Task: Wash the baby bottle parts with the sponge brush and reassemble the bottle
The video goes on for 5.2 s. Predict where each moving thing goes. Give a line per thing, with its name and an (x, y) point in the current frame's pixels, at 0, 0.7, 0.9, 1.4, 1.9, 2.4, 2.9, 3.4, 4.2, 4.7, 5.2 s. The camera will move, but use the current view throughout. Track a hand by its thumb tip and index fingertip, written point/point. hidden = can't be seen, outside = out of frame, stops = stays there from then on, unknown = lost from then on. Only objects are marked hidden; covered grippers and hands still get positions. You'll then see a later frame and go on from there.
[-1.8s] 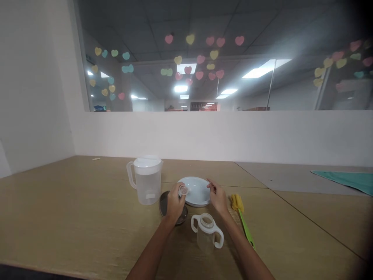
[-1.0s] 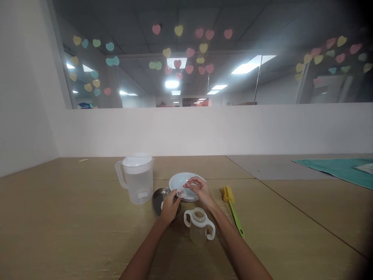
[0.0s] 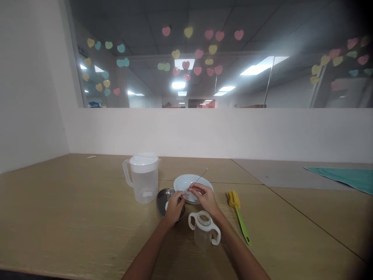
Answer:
clear bottle straw with disc and white weight: (185, 194) (185, 195) (185, 195) (184, 196) (185, 196) (184, 195) (187, 196) (186, 195) (189, 194) (192, 197) (192, 188)
thin wire straw brush: (199, 177) (198, 194) (193, 195) hidden hidden hidden hidden hidden hidden (203, 182) (202, 190)
right hand: (190, 188)/(190, 188) (187, 194)/(186, 196) (188, 196)/(184, 195) (186, 197)/(182, 195) (185, 195)/(181, 196) (188, 194)/(184, 193) (188, 195)/(184, 193) (188, 195)/(184, 196) (195, 191)/(188, 188) (225, 182)/(226, 177) (213, 191)/(212, 193)

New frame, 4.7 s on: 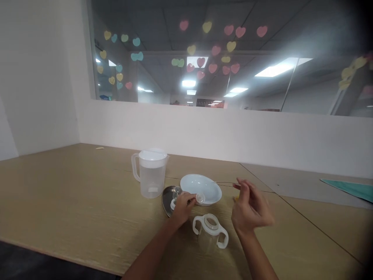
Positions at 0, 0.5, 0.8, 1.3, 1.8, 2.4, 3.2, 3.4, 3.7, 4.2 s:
clear baby bottle with white handles: (209, 231) (209, 231) (209, 231) (205, 222) (204, 208) (203, 209) (205, 212) (205, 211) stops
clear bottle straw with disc and white weight: (200, 198) (199, 189) (199, 184) (198, 175) (200, 179) (204, 202) (205, 203) (206, 203) stops
thin wire straw brush: (224, 184) (215, 192) (216, 193) (218, 196) stops
white screw collar with nipple: (174, 204) (174, 204) (174, 204) (174, 204) (174, 204) (174, 204) (186, 196) (207, 205) (221, 214) (230, 215)
left hand: (197, 198)/(200, 201) (196, 189)/(198, 193) (201, 195)/(200, 197) (200, 176)/(201, 179) (203, 182)/(204, 184) (193, 196)/(195, 191) (184, 196)/(188, 190) (211, 223)/(219, 218) (231, 242)/(236, 237) (227, 231)/(237, 228)
right hand: (240, 187)/(242, 182) (222, 194)/(220, 197) (223, 194)/(221, 194) (202, 219)/(202, 207) (202, 206)/(203, 199) (202, 207)/(204, 197) (204, 211)/(209, 199) (208, 215)/(208, 202) (218, 214)/(219, 207) (220, 209)/(229, 207)

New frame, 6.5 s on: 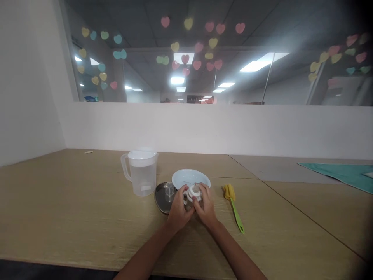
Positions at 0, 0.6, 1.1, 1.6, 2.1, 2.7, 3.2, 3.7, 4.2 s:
left hand: (194, 202)/(187, 185) (194, 204)/(189, 187) (195, 203)/(188, 189) (192, 203)/(187, 186) (192, 203)/(186, 185) (195, 204)/(190, 189) (194, 208)/(190, 187) (195, 207)/(190, 186) (169, 189)/(169, 180)
right hand: (195, 195)/(195, 184) (192, 195)/(194, 183) (199, 200)/(197, 196) (192, 207)/(189, 199) (194, 207)/(190, 202) (199, 199)/(199, 188) (194, 193)/(196, 183) (193, 192)/(197, 187) (195, 195)/(197, 186)

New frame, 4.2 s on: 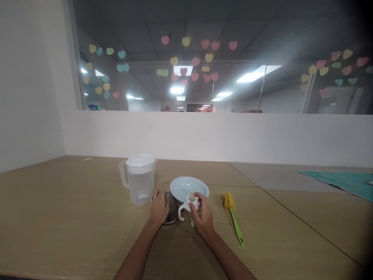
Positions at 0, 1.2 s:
clear plastic bottle cap: (167, 198) (189, 193)
left hand: (167, 197)/(166, 188) (190, 198)/(187, 186)

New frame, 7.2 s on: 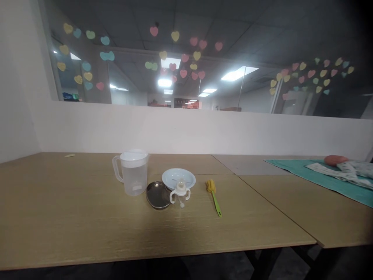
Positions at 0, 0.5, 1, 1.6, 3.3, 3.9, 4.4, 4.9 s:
white screw collar with nipple: (181, 188) (181, 188) (182, 188) (181, 192) (179, 191) (179, 191) (176, 196) (180, 190)

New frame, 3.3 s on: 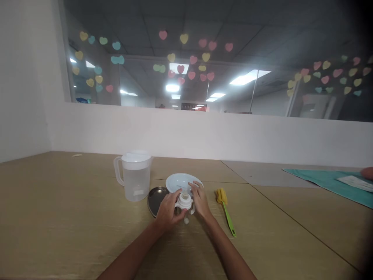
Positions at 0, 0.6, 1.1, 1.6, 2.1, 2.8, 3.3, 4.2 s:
white screw collar with nipple: (185, 200) (184, 200) (181, 206) (186, 199) (185, 200) (184, 197) (185, 199) (208, 179)
left hand: (185, 209)/(183, 191) (186, 209)/(182, 190) (186, 213)/(184, 201) (187, 209)/(185, 197) (190, 211)/(187, 197) (188, 208)/(185, 195) (189, 211)/(187, 196) (187, 206)/(180, 185)
right hand: (194, 186)/(188, 184) (191, 187)/(184, 187) (177, 210)/(178, 196) (182, 195)/(186, 196) (182, 193)/(185, 195) (190, 189)/(189, 179) (190, 198)/(186, 186) (209, 182)/(208, 180)

